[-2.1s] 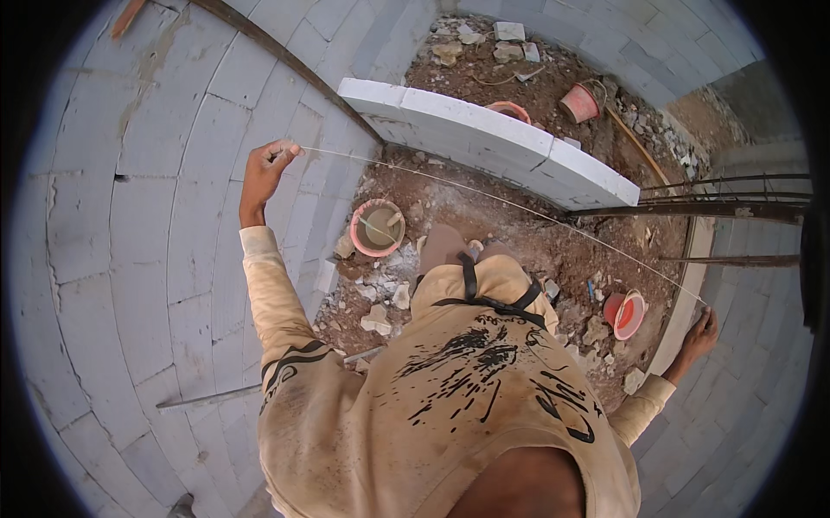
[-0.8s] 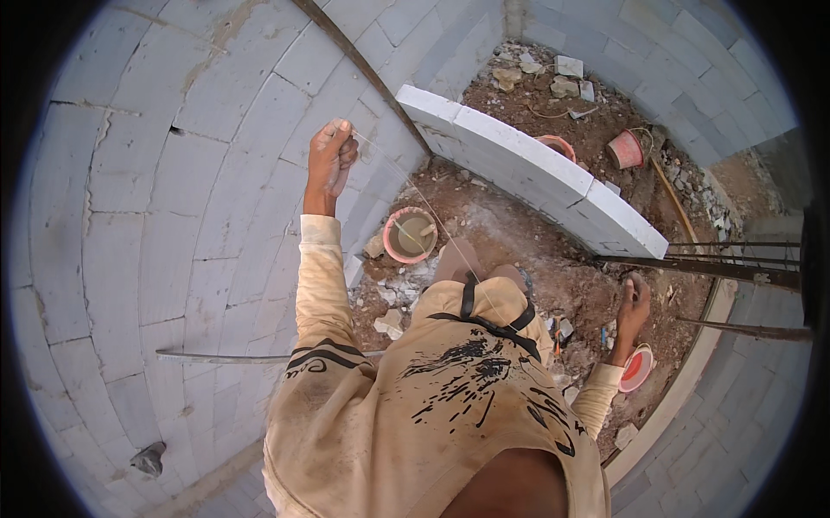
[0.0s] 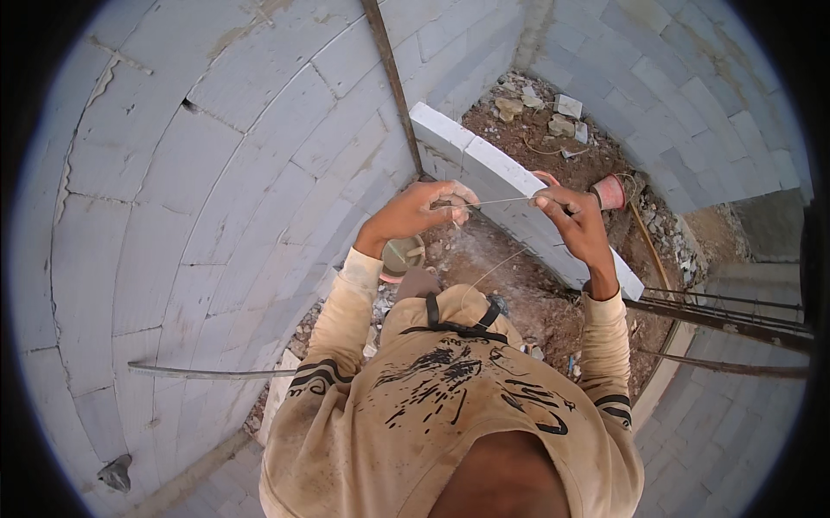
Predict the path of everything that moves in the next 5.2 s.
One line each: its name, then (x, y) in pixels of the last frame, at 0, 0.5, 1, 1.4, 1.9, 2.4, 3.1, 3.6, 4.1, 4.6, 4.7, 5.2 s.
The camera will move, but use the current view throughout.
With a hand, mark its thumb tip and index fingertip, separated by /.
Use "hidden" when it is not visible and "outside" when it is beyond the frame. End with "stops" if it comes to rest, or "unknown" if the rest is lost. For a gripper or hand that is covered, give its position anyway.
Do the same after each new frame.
thin white string: (506, 201) (532, 204) (505, 258) (463, 233) (463, 194) (462, 190) (459, 281) (392, 294) (477, 290) (437, 240) (436, 228) (423, 131)
left hand: (467, 213)/(476, 202) (447, 214)/(454, 206) (432, 212)/(437, 191) (449, 206)/(458, 190) (458, 190)/(455, 192) (455, 172)/(453, 175) (422, 268)/(419, 272) (381, 262)/(381, 268) (451, 266)/(449, 269) (434, 237)/(433, 240) (433, 227)/(432, 229) (411, 134)/(410, 130)
right hand: (538, 199)/(534, 202) (641, 206)/(645, 202) (590, 307)/(587, 303) (494, 235)/(494, 207) (473, 192)/(474, 191) (472, 199)/(473, 200) (512, 283)/(512, 282) (417, 304)/(415, 306) (541, 296)/(541, 292) (438, 236)/(436, 239) (440, 225)/(439, 228) (436, 131)/(435, 128)

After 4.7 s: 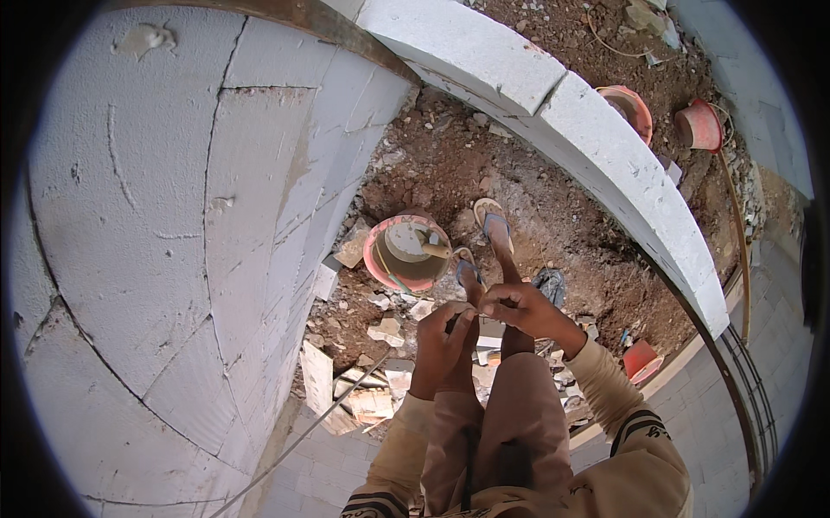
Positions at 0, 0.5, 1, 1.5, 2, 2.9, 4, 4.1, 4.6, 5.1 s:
thin white string: (477, 313) (418, 99) outside (279, 4) (250, 36) (322, 5) outside outside (313, 8) (324, 9)
left hand: (471, 312)/(469, 307) (373, 122)/(368, 100) (268, 64)/(290, 52) (249, 62)/(263, 51) (231, 80)/(240, 69) (308, 8)/(314, 4) (321, 6)/(321, 4) (326, 7)/(326, 5) (328, 24)/(266, 35) (331, 17)/(286, 33)
right hand: (485, 315)/(483, 311) (466, 100)/(461, 86) outside outside outside (381, 17)/(361, 21) outside outside outside outside

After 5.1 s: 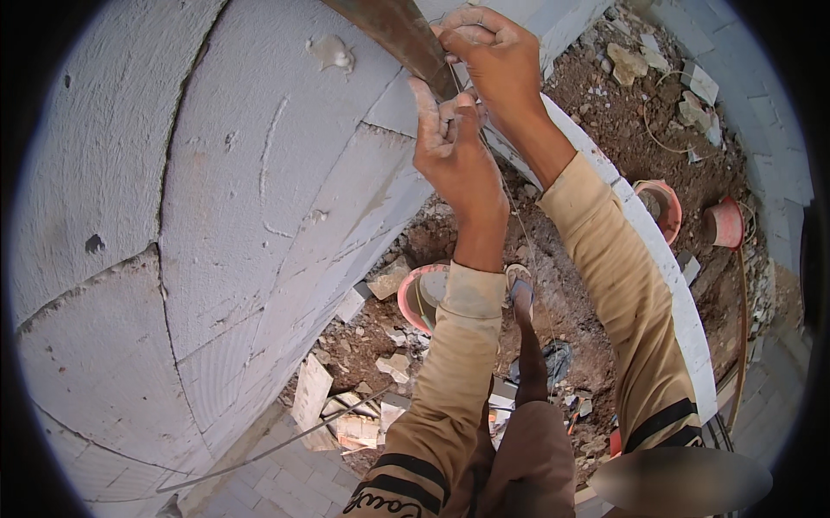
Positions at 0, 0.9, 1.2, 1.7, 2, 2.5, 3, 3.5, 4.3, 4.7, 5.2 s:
thin white string: (458, 83) (485, 80) (487, 69) (506, 101) (532, 163) (552, 240) (643, 437) (683, 448) (713, 431) (704, 429) (701, 430)
left hand: (468, 99)/(416, 87) (493, 98)/(439, 77) (491, 92)/(438, 68) (523, 138)/(491, 110) (553, 204)/(548, 181) (582, 326)/(585, 306) (638, 408)/(639, 384) (687, 444)/(688, 431) (713, 452)/(715, 444) (710, 452)/(711, 443) (699, 466)/(710, 455)
right hand: (444, 36)/(436, 29) (476, 51)/(454, 43) (471, 35)/(469, 41) (446, 49)/(471, 48) (436, 50)/(448, 49) (592, 265)/(564, 259) (648, 495)/(645, 493) (682, 481)/(680, 478) (713, 452)/(714, 442) (708, 455)/(708, 450) (694, 472)/(694, 469)

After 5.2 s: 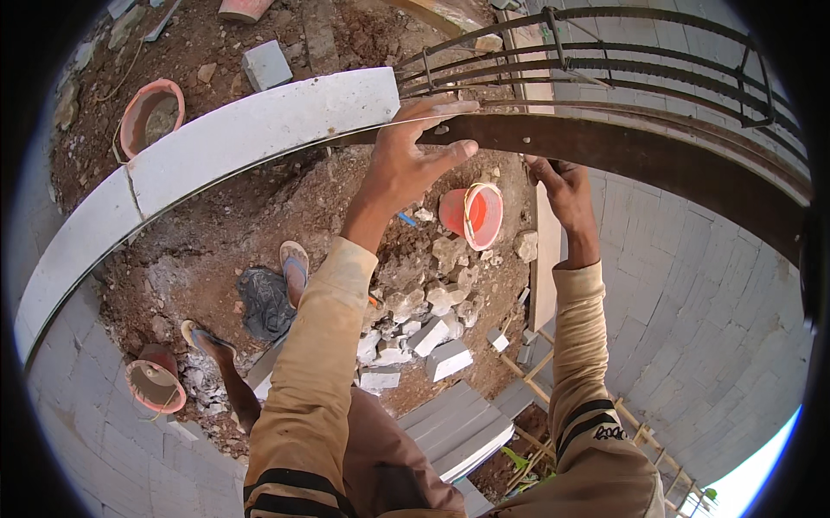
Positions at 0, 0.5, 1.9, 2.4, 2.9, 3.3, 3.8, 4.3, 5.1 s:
thin white string: (376, 126) (370, 128) (439, 202) (449, 204) (445, 213) (443, 202) (398, 191) (434, 189) (371, 121)
left hand: (479, 150)/(474, 105) (479, 157)/(469, 108) (400, 147)/(399, 143) (435, 150)/(439, 151) (428, 169)/(433, 160) (425, 158)/(433, 150) (348, 167)/(331, 160) (365, 140)/(369, 141) (408, 99)/(404, 82)
right hand: (527, 156)/(524, 151) (493, 195)/(493, 192) (492, 243)/(488, 238) (494, 234)/(489, 233) (489, 231)/(482, 231) (493, 232)/(486, 230) (501, 233)/(497, 229) (502, 230)/(498, 225) (500, 210)/(499, 192)

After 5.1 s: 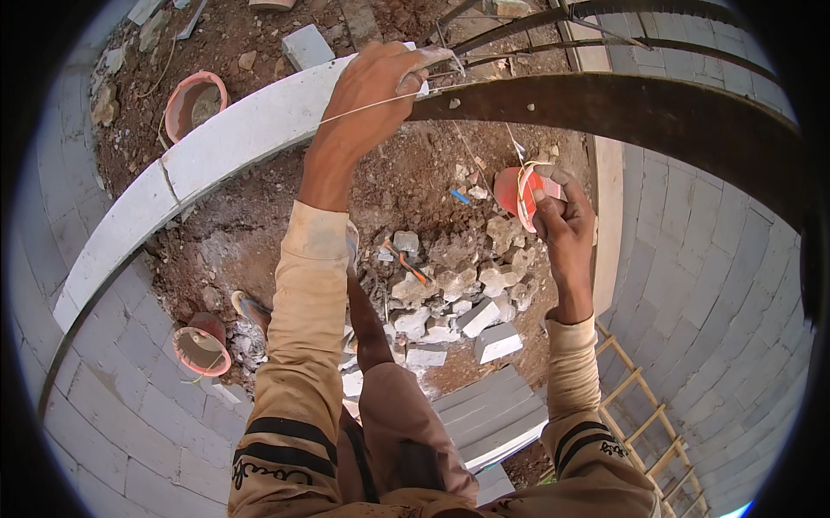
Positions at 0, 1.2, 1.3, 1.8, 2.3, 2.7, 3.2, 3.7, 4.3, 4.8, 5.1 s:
thin white string: (389, 100) (361, 102) (364, 104) (403, 99) (503, 168) (505, 174) (503, 134) (494, 73) (484, 62) (395, 199) (377, 205)
left hand: (426, 74)/(422, 56) (514, 73)/(516, 63) (510, 79)/(512, 68) (419, 81)/(433, 75) (502, 139)/(500, 136) (499, 144)/(500, 140) (500, 141)/(498, 137) (471, 62)/(459, 51) (459, 57)/(450, 60) (343, 315)/(347, 311) (339, 315)/(344, 310)
right hand: (536, 192)/(537, 172) (490, 176)/(510, 103) (483, 172)/(502, 106) (495, 197)/(523, 167) (519, 184)/(527, 176) (546, 175)/(526, 172) (501, 153)/(500, 144) (543, 110)/(544, 104) (560, 86)/(544, 80) (557, 211)/(555, 202) (476, 252)/(475, 244)

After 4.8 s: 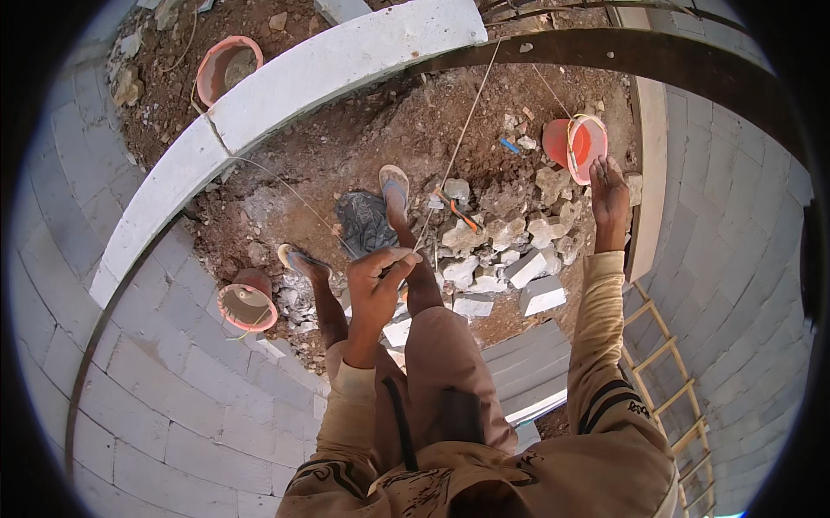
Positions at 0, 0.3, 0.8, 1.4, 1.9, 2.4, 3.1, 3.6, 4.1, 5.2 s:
thin white string: (460, 140) (436, 148) (364, 161) (333, 163) (314, 172) (366, 181) (380, 165) (368, 171) (366, 173) (379, 179)
rusty metal pincers: (432, 240) (432, 240) (432, 240) (423, 235) (418, 236) (399, 263) (360, 250) (366, 246) (370, 244) (330, 243)
left hand: (409, 255)/(413, 251) (399, 258)/(403, 253) (338, 228)/(343, 228) (328, 199)/(328, 192) (310, 201)/(309, 193) (328, 234)/(329, 227) (338, 246)/(341, 231) (338, 245)/(339, 228) (338, 244)/(340, 229) (289, 244)/(304, 259)
right hand: (610, 163)/(607, 155) (531, 200)/(529, 192) (432, 262)/(430, 262) (418, 251)/(432, 249) (426, 257)/(434, 256) (441, 290)/(448, 286) (425, 260)/(430, 246) (421, 257)/(435, 241) (424, 253)/(432, 238) (411, 266)/(404, 242)

